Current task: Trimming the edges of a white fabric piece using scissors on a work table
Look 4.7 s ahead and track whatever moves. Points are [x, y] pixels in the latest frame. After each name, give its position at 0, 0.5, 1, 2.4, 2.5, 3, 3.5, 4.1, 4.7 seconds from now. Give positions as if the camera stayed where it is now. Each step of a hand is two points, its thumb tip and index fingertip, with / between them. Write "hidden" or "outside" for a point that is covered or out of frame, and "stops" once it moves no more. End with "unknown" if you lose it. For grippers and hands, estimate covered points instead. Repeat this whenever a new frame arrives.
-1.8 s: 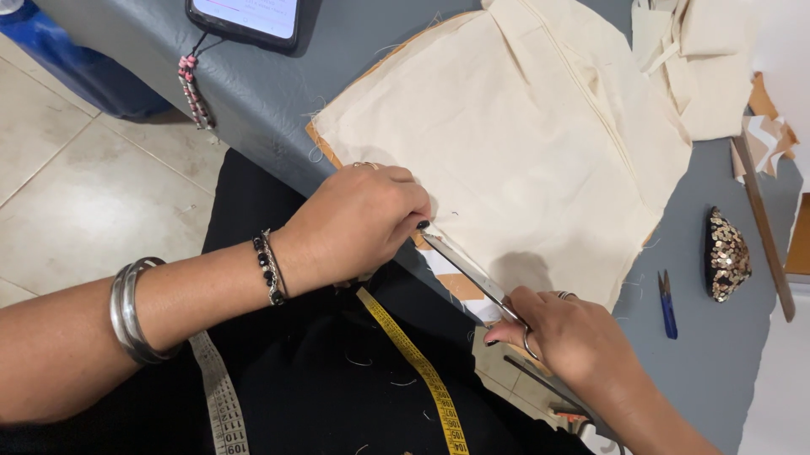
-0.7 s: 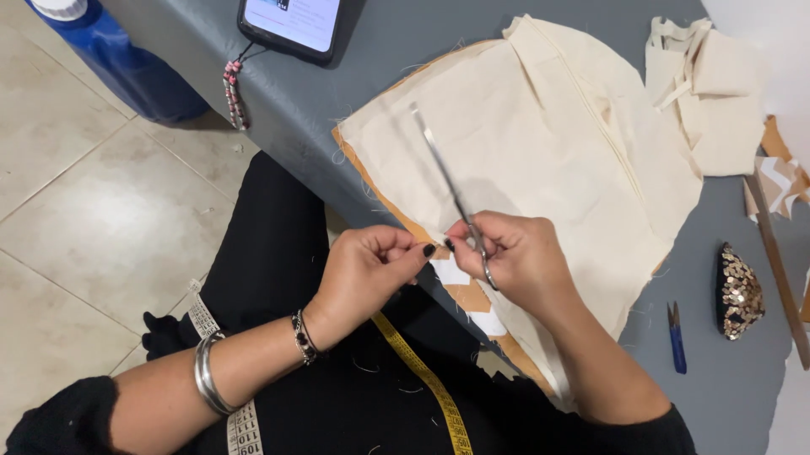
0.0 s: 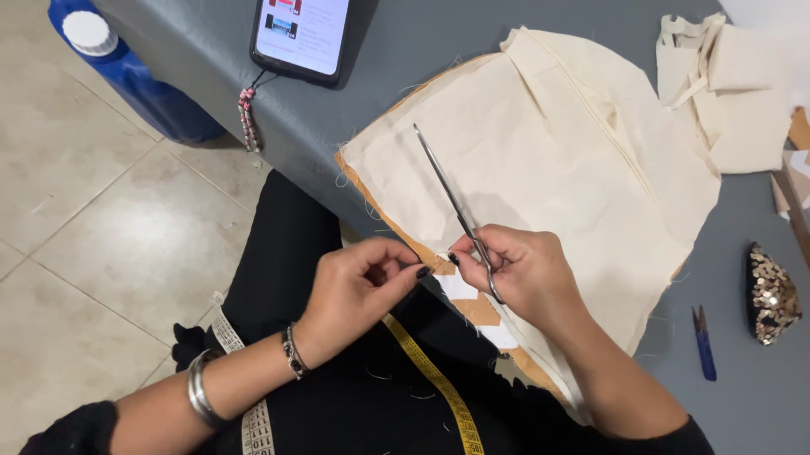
large metal scissors: [464, 222] [510, 251] [493, 331] [486, 323] [488, 323] [491, 319] [496, 321] [491, 314] [492, 314]
cream fabric piece with orange patterned backing: [538, 202] [543, 203] [540, 197] [537, 188] [538, 190] [543, 187] [539, 190] [539, 188] [548, 187]
left hand: [419, 271]/[415, 261] [437, 244]/[431, 246] [431, 241]/[426, 254] [435, 235]/[428, 242] [433, 234]/[429, 242] [432, 234]/[430, 242] [438, 230]/[430, 239] [437, 231]/[433, 241] [443, 228]/[439, 236]
right hand: [463, 260]/[464, 257] [496, 301]/[510, 287] [488, 402]/[534, 370] [482, 381]/[532, 359] [482, 381]/[534, 360] [485, 384]/[541, 360] [489, 388]/[543, 360] [488, 373]/[540, 354] [493, 372]/[539, 350]

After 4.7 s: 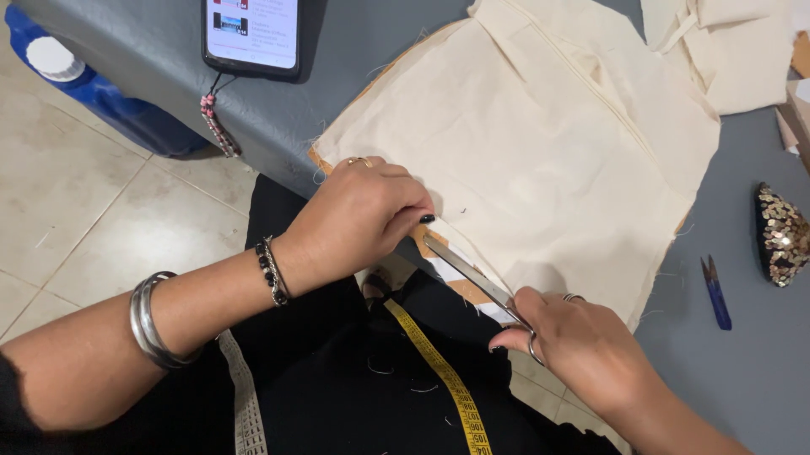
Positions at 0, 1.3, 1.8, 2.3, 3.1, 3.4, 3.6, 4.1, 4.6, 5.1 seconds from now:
large metal scissors: [491, 292] [493, 297] [490, 293] [490, 290] [497, 291] [492, 287] [489, 283] [495, 285] [512, 306] [425, 199]
cream fabric piece with orange patterned backing: [528, 157] [522, 156] [521, 156] [517, 155] [516, 155] [517, 153] [517, 153] [517, 156] [515, 162] [509, 173]
left hand: [424, 214]/[422, 222] [412, 229]/[416, 228] [412, 214]/[409, 221] [410, 218]/[410, 222] [413, 225]/[411, 224] [409, 211]/[404, 218] [408, 212]/[402, 217] [407, 211]/[401, 216] [388, 215]/[400, 215] [407, 234]/[401, 241]
right hand: [498, 350]/[541, 323] [496, 346]/[542, 320] [493, 351]/[544, 322] [494, 338]/[542, 318] [497, 347]/[541, 320] [495, 338]/[545, 319] [492, 338]/[544, 316] [496, 338]/[540, 316] [517, 350]/[551, 327] [435, 239]/[434, 217]

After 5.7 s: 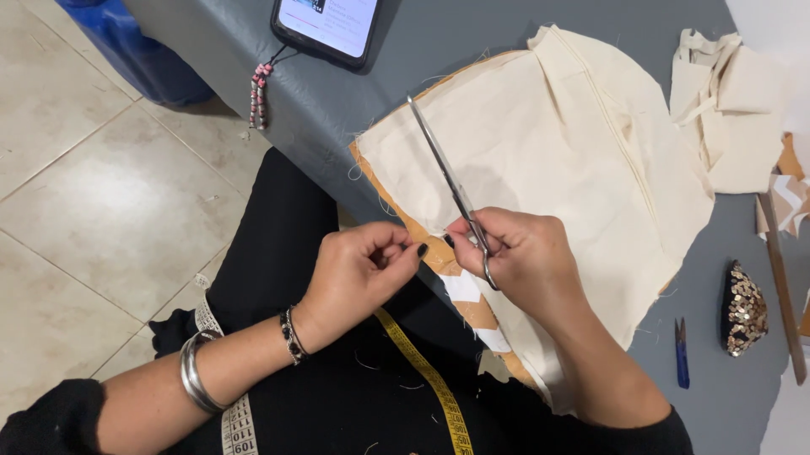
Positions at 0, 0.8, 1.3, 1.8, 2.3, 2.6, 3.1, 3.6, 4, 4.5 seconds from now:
large metal scissors: [461, 205] [480, 197] [486, 320] [489, 315] [488, 311] [492, 324] [494, 304] [500, 315] [490, 310] [493, 304]
cream fabric piece with orange patterned backing: [538, 202] [543, 202] [525, 198] [525, 198] [527, 197] [526, 197] [525, 193] stops
left hand: [417, 249]/[411, 250] [420, 247]/[445, 235] [418, 246]/[439, 221] [420, 248]/[437, 218] [419, 249]/[436, 215] [417, 250]/[436, 214] [415, 250]/[432, 222] [414, 250]/[429, 230] [412, 251]/[430, 211] [411, 252]/[430, 212]
right hand: [460, 240]/[463, 238] [461, 235]/[465, 232] [471, 389]/[515, 360] [476, 374]/[527, 354] [479, 367]/[528, 351] [481, 394]/[525, 360] [479, 365]/[525, 352] [485, 377]/[535, 359] [482, 369]/[524, 349] [484, 360]/[531, 347]

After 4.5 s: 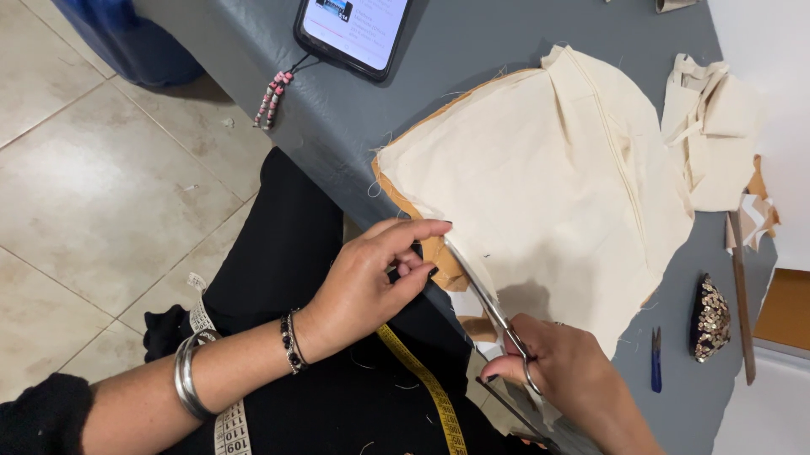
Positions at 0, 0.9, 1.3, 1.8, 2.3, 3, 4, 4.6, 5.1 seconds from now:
large metal scissors: [495, 313] [488, 309] [488, 309] [492, 309] [495, 302] [489, 312] [495, 226] [472, 186] [493, 205]
left hand: [427, 266]/[449, 227] [423, 271]/[444, 223] [425, 270]/[443, 219] [429, 271]/[441, 213] [413, 240]/[408, 212] [409, 240]/[435, 224] [412, 240]/[391, 223] [412, 240]/[389, 231] [417, 214]/[432, 210]
right hand: [486, 370]/[530, 356] [483, 367]/[528, 343] [484, 366]/[531, 347] [490, 393]/[529, 367] [485, 375]/[524, 353] [482, 367]/[534, 344] [465, 287]/[471, 239] [457, 230]/[461, 228] [459, 263]/[479, 253]

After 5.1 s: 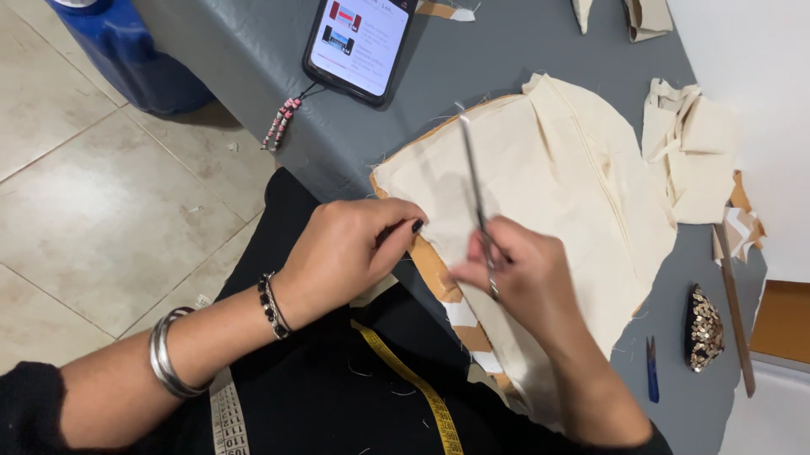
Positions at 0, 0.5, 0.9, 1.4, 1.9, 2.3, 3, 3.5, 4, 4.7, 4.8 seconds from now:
large metal scissors: [481, 215] [472, 322] [470, 308] [468, 305] [468, 302] [468, 299] [473, 291] [422, 215] [425, 188] [445, 178] [444, 173]
cream fabric piece with orange patterned backing: [529, 233] [523, 227] [521, 227] [516, 223] [514, 220] [510, 218] [509, 214] [522, 219] [540, 228] [569, 224] [575, 223]
left hand: [410, 223]/[424, 220] [402, 218]/[410, 222] [402, 218]/[411, 224] [399, 215]/[411, 219] [387, 221]/[401, 193] [382, 224]/[393, 191] [381, 227]/[388, 190] [387, 236]/[368, 221] [400, 229]/[393, 225] [397, 225]/[392, 220] [403, 216]/[388, 201]
right hand: [451, 269]/[469, 260] [459, 387]/[501, 352] [460, 363]/[506, 346] [458, 352]/[502, 335] [460, 364]/[510, 334] [458, 346]/[502, 329] [464, 362]/[507, 338] [419, 266]/[430, 229] [424, 230]/[430, 227] [438, 219]/[447, 219] [440, 218]/[446, 218]

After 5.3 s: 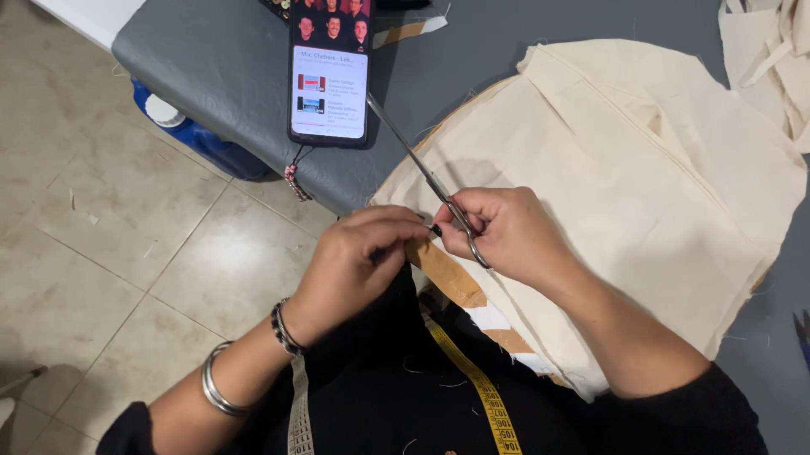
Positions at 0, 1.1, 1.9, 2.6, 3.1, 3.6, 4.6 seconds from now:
large metal scissors: [439, 190] [489, 299] [490, 297] [494, 310] [439, 220] [426, 191] [456, 202]
cream fabric piece with orange patterned backing: [592, 209] [535, 217] [532, 213] [522, 213] [536, 220] [540, 220] [545, 222]
left hand: [403, 239]/[427, 230] [388, 239]/[416, 231] [385, 241]/[415, 230] [380, 247]/[406, 205] [397, 249]/[392, 255] [400, 247]/[398, 249] [393, 236]/[407, 221]
right hand: [439, 233]/[449, 231] [489, 362]/[538, 344] [491, 354]/[535, 339] [498, 387]/[538, 348] [431, 268]/[430, 235] [426, 232]/[431, 227] [439, 237]/[460, 232]

